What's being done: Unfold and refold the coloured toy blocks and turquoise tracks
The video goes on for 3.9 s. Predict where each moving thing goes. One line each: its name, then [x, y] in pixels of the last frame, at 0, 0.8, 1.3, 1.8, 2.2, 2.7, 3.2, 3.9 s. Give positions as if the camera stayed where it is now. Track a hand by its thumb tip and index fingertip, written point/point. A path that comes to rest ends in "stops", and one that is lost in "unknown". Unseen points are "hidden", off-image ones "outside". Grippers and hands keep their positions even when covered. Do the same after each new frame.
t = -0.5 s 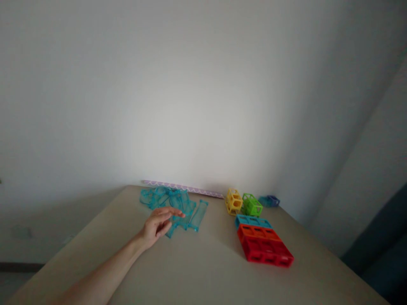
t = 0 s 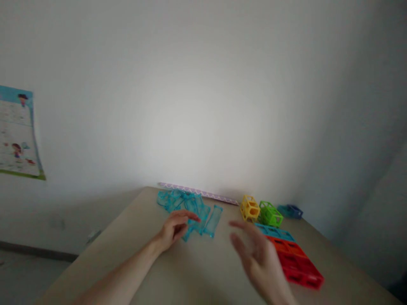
red cube block: [287, 270] [236, 278] [181, 236] [183, 242] [183, 241] [183, 241] [190, 217] [185, 218]
orange and blue block pair: [283, 241] [248, 240] [205, 211] [208, 218] [208, 217] [208, 217] [220, 212] [208, 222]
red, orange and blue block row: [285, 248] [247, 251] [199, 219] [204, 225] [203, 226] [203, 225] [213, 213] [199, 241]
red, orange and blue block row: [298, 252] [261, 250] [215, 219] [220, 227] [219, 227] [219, 227] [225, 222] [197, 266]
left hand: [188, 216]/[196, 218] [211, 243]/[217, 236] [184, 213]/[187, 199] [187, 219]/[189, 204] [188, 217]/[191, 204] [190, 213]/[193, 204] [179, 207]/[190, 198] [188, 212]/[191, 210]
right hand: [243, 230]/[244, 220] [244, 244]/[255, 233] [213, 214]/[216, 202] [213, 217]/[212, 205] [213, 217]/[212, 207] [213, 216]/[212, 207] [223, 213]/[214, 209] [243, 209]/[254, 205]

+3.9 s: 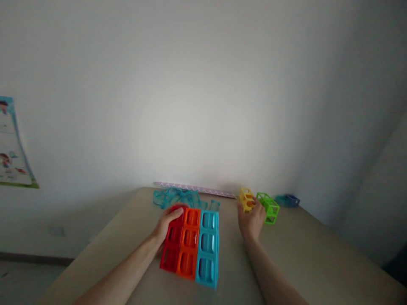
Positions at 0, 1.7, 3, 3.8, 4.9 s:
red cube block: [177, 216] [184, 249] stops
orange and blue block pair: [201, 219] [210, 253] stops
red, orange and blue block row: [189, 239] [200, 275] stops
red, orange and blue block row: [187, 264] [198, 302] stops
green and yellow block pair: [259, 208] [220, 222] [203, 233] [211, 218] [210, 212]
green and yellow block pair: hidden [228, 208] [209, 209] [213, 201] [210, 197]
green and yellow block pair: hidden [207, 212] [186, 226] [184, 212] [180, 210]
green and yellow block pair: hidden [216, 198] [193, 205] [187, 197] [182, 194]
left hand: [183, 209]/[186, 208] [195, 233]/[191, 239] [188, 223]/[190, 202] [175, 201]/[188, 201] [182, 210]/[179, 193]
right hand: [239, 202]/[250, 197] [229, 205]/[228, 203] [203, 230]/[214, 194] [226, 205]/[212, 200] [225, 199]/[212, 197]

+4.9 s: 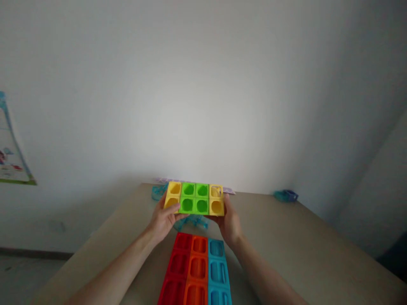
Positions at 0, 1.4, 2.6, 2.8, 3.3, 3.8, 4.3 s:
green and yellow block pair: [209, 207] [203, 214] [202, 210] [202, 207] [201, 209] [203, 209] [209, 205]
green and yellow block pair: [209, 191] [209, 198] [192, 222] [190, 219] [189, 220] [189, 222] [182, 212]
green and yellow block pair: [179, 205] [175, 200] [169, 196] [171, 190] [171, 190] [174, 190] [163, 187]
green and yellow block pair: [181, 189] [182, 185] [181, 185] [185, 180] [185, 180] [187, 182] [174, 178]
left hand: [181, 205]/[178, 189] [182, 201]/[176, 187] [187, 209]/[180, 192] [185, 205]/[162, 188] [194, 215]/[172, 185] [195, 216]/[174, 186] [184, 205]/[163, 184]
right hand: [224, 194]/[212, 192] [209, 204]/[209, 197] [207, 206]/[202, 196] [208, 205]/[201, 196] [206, 205]/[199, 200] [206, 205]/[203, 206] [215, 206]/[213, 199]

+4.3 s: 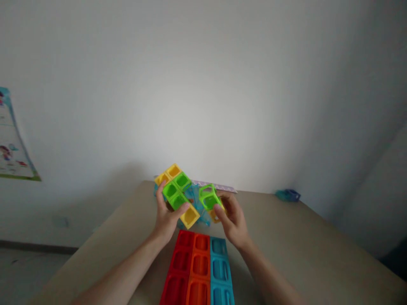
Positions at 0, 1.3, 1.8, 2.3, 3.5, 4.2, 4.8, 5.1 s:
red cube block: [186, 240] [186, 240] [186, 240] [186, 240] [177, 254] [179, 233] stops
orange and blue block pair: [211, 244] [211, 244] [211, 244] [211, 244] [205, 258] [205, 239] stops
red, orange and blue block row: [200, 265] [200, 265] [200, 265] [200, 265] [220, 280] [232, 263] stops
red, orange and blue block row: [198, 293] [198, 293] [198, 293] [198, 293] outside [223, 296] stops
green and yellow block pair: [212, 203] [235, 233] stops
green and yellow block pair: [185, 210] hidden [165, 213] [162, 220] [162, 220] [162, 220] [154, 220] [163, 204]
green and yellow block pair: [166, 186] hidden [132, 209] [129, 218] [129, 218] [129, 218] [125, 216] [125, 216]
green and yellow block pair: [177, 176] hidden [142, 198] [150, 207] stops
right hand: [218, 205]/[216, 198] [215, 227]/[207, 223] [211, 238]/[205, 233] [213, 233]/[205, 231] [203, 290]/[202, 280] unknown

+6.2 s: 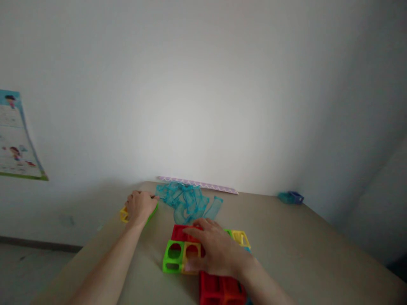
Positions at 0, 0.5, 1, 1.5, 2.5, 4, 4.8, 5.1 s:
red, orange and blue block row: [230, 290] [230, 290] [240, 299] [236, 292] [218, 293] [181, 276] stops
green and yellow block pair: [128, 215] [128, 215] [128, 215] [128, 215] [128, 215] [200, 217] [230, 253] [237, 278]
green and yellow block pair: [153, 211] [153, 211] [153, 211] [153, 211] [153, 211] [187, 214] [177, 200] [180, 207]
left hand: [157, 195]/[152, 195] [163, 197]/[156, 189] outside outside/[263, 304] outside [196, 228]/[196, 204] [187, 213]/[168, 179] [184, 212]/[178, 187]
right hand: [186, 269]/[184, 233] [227, 247]/[219, 230] [209, 251]/[191, 246] [208, 249]/[191, 255] [206, 247]/[190, 253] [202, 236]/[209, 198] [230, 260]/[215, 233] [242, 303]/[233, 265]

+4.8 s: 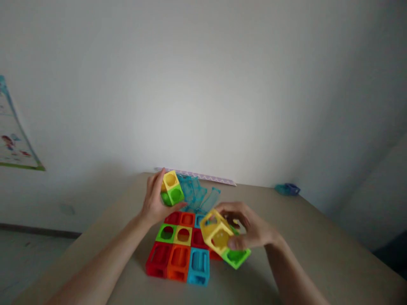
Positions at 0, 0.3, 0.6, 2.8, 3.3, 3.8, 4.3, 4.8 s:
red cube block: [173, 219] [173, 219] [173, 219] [173, 219] [173, 219] [173, 219] [169, 217] [167, 198]
green and yellow block pair: [224, 240] [231, 264] [230, 273] stops
green and yellow block pair: [172, 188] [175, 196] [173, 193] [182, 294] stops
left hand: [184, 202]/[164, 169] [181, 201]/[175, 177] [159, 187]/[175, 180] [153, 184]/[157, 186] [153, 184]/[156, 185] [166, 188]/[165, 195] [179, 208]/[169, 214] [167, 188]/[167, 195]
right hand: [225, 247]/[210, 221] [235, 286]/[228, 251] [204, 239]/[200, 211] unknown

